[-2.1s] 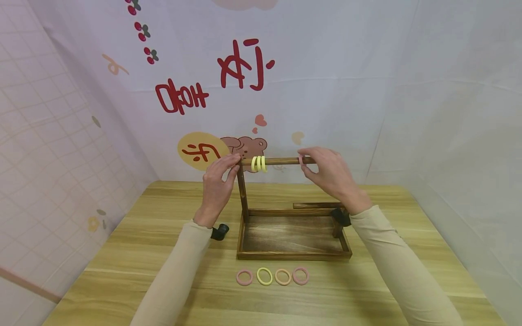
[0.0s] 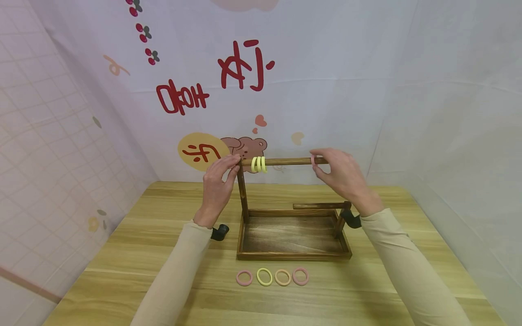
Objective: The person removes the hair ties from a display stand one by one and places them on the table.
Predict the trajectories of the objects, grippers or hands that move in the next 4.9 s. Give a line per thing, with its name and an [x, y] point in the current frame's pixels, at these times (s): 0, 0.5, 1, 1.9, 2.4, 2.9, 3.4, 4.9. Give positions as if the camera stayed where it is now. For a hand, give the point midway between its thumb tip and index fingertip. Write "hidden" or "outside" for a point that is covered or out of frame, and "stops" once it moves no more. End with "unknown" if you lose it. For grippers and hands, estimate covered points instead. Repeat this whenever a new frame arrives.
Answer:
pink hair tie: [313, 160] [316, 159] [320, 159] [331, 160] [338, 171] [336, 196] [334, 219] [320, 268]
right hand: [313, 160] [316, 158] [321, 159] [334, 158] [339, 172] [334, 197] [334, 221] [319, 271]

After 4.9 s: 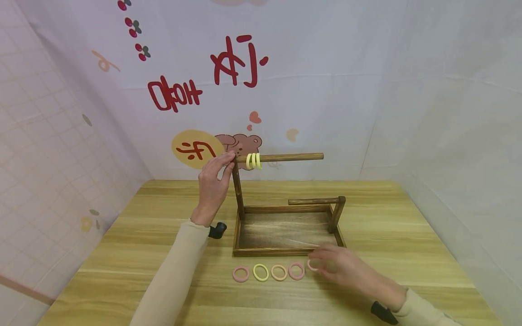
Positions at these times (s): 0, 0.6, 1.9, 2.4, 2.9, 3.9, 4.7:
right hand: [314, 267] [312, 274] [299, 218] [280, 190] [267, 169] [256, 162] [257, 161]

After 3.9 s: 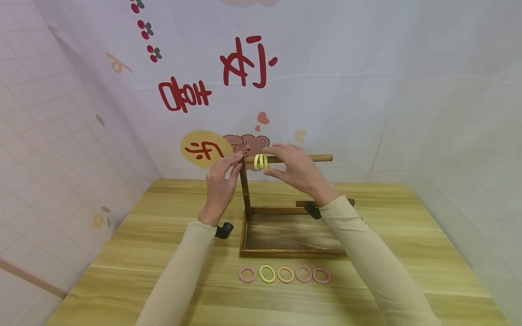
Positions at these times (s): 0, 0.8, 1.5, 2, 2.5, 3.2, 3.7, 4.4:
yellow hair tie: [266, 161] [266, 160] [270, 160] [275, 159] [280, 159] [286, 158] [290, 158] [295, 158]
right hand: [265, 162] [265, 162] [269, 160] [274, 159] [279, 160] [286, 160] [289, 160] [294, 159]

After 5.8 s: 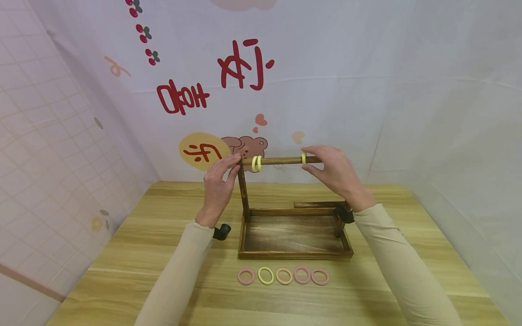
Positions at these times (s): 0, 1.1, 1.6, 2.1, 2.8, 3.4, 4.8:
yellow hair tie: [303, 158] [311, 158] [314, 158] [317, 158] [322, 157] [327, 157] [342, 170]
right hand: [303, 160] [310, 159] [314, 160] [317, 158] [323, 158] [327, 158] [343, 172]

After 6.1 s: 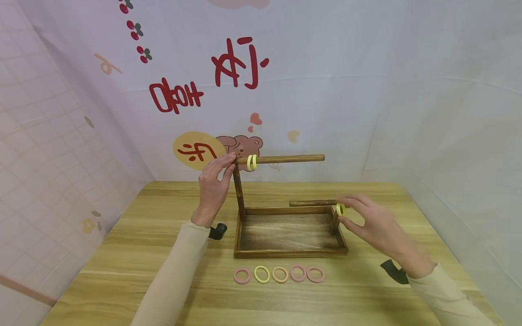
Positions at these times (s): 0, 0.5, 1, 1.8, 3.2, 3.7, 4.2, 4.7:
yellow hair tie: [340, 209] [341, 225] [336, 249] [334, 268] [333, 275] stops
right hand: [338, 210] [341, 228] [335, 250] [332, 271] [330, 258] [314, 225] [282, 192] [261, 169]

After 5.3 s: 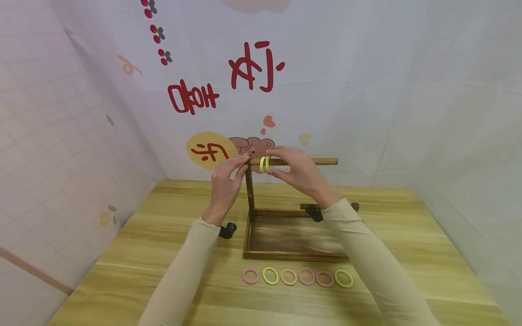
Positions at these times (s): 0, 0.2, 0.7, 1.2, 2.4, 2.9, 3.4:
yellow hair tie: [267, 164] [267, 164] [267, 163] [267, 163] [271, 162] [275, 162] [279, 162]
right hand: [267, 164] [267, 164] [266, 164] [266, 164] [271, 163] [275, 164] [279, 163]

